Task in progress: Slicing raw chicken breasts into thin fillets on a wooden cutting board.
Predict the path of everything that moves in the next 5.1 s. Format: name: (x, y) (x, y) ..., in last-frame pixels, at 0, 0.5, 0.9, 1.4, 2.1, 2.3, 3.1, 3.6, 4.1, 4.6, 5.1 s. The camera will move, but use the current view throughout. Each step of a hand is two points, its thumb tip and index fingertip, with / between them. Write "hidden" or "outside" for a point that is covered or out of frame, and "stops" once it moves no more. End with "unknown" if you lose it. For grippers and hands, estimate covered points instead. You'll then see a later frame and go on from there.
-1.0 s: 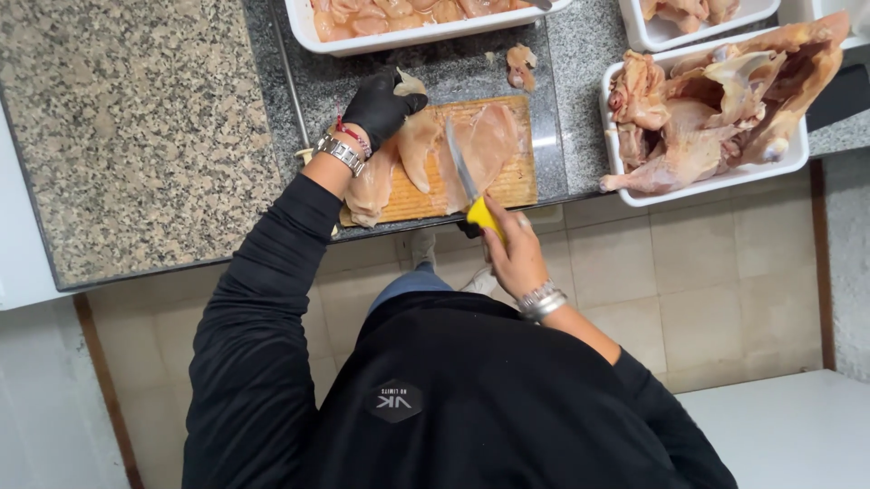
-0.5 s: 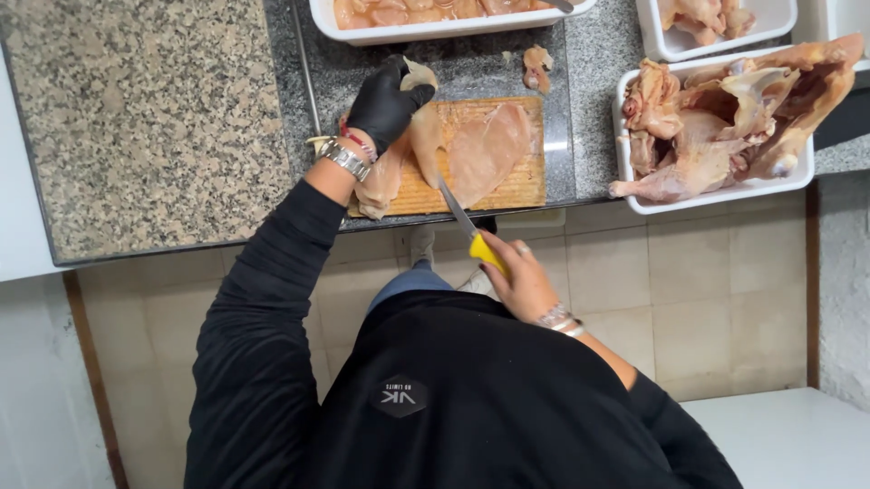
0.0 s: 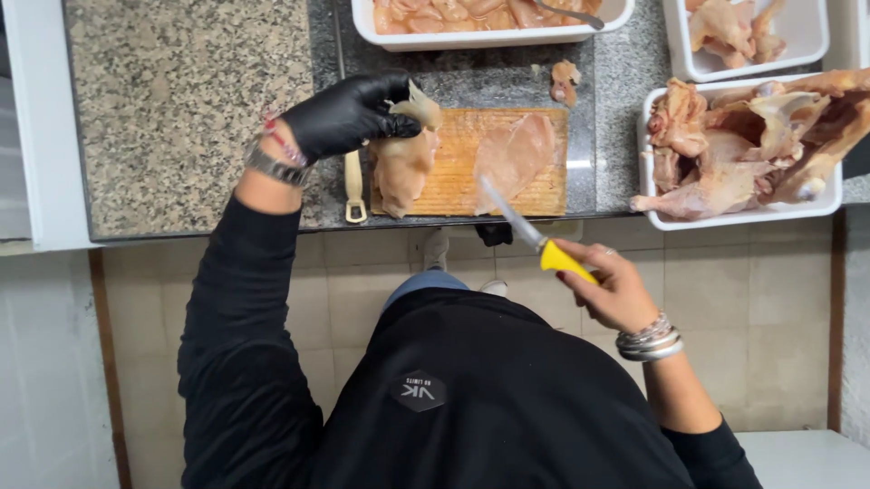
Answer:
yellow-handled knife: (538, 243) (571, 217) (596, 203) (582, 181) (571, 152) (570, 187) (553, 193) (534, 207) (520, 211) (512, 222) (552, 292)
left hand: (416, 129)/(428, 101) (442, 164)/(429, 97) (542, 172)/(565, 137) (551, 189)/(548, 133) (552, 191)/(554, 138) (553, 195)/(556, 138) (552, 192)/(556, 138) (546, 178)/(555, 134) (542, 178)/(550, 129) (547, 171)/(554, 124) (534, 120)/(538, 114)
right hand: (564, 279)/(557, 246) (590, 252)/(592, 221) (601, 244)/(613, 220) (589, 217)/(601, 196) (580, 187)/(588, 166) (585, 219)/(594, 198) (566, 215)/(572, 195) (549, 231)/(555, 211) (528, 232)/(533, 212) (521, 250)/(526, 233) (575, 323)/(574, 305)

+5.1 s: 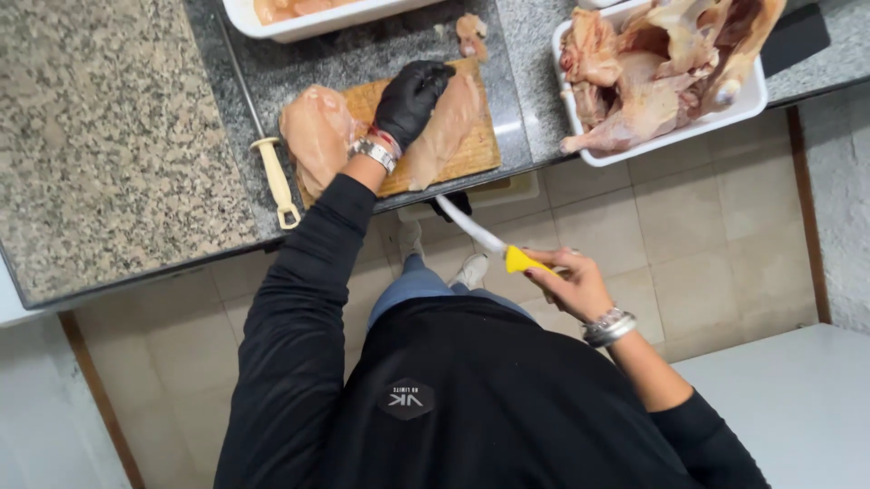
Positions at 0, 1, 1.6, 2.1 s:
yellow-handled knife: (503, 250) (468, 139) (449, 182) (491, 243)
thin chicken fillet: (443, 125) (407, 126) (388, 119) (364, 135)
left hand: (442, 79)/(447, 73) (384, 96)/(371, 83) (371, 84)/(356, 68) (360, 121)/(348, 95)
right hand: (532, 274)/(528, 257) (487, 173)/(486, 145) (468, 213)/(468, 187) (516, 271)/(512, 246)

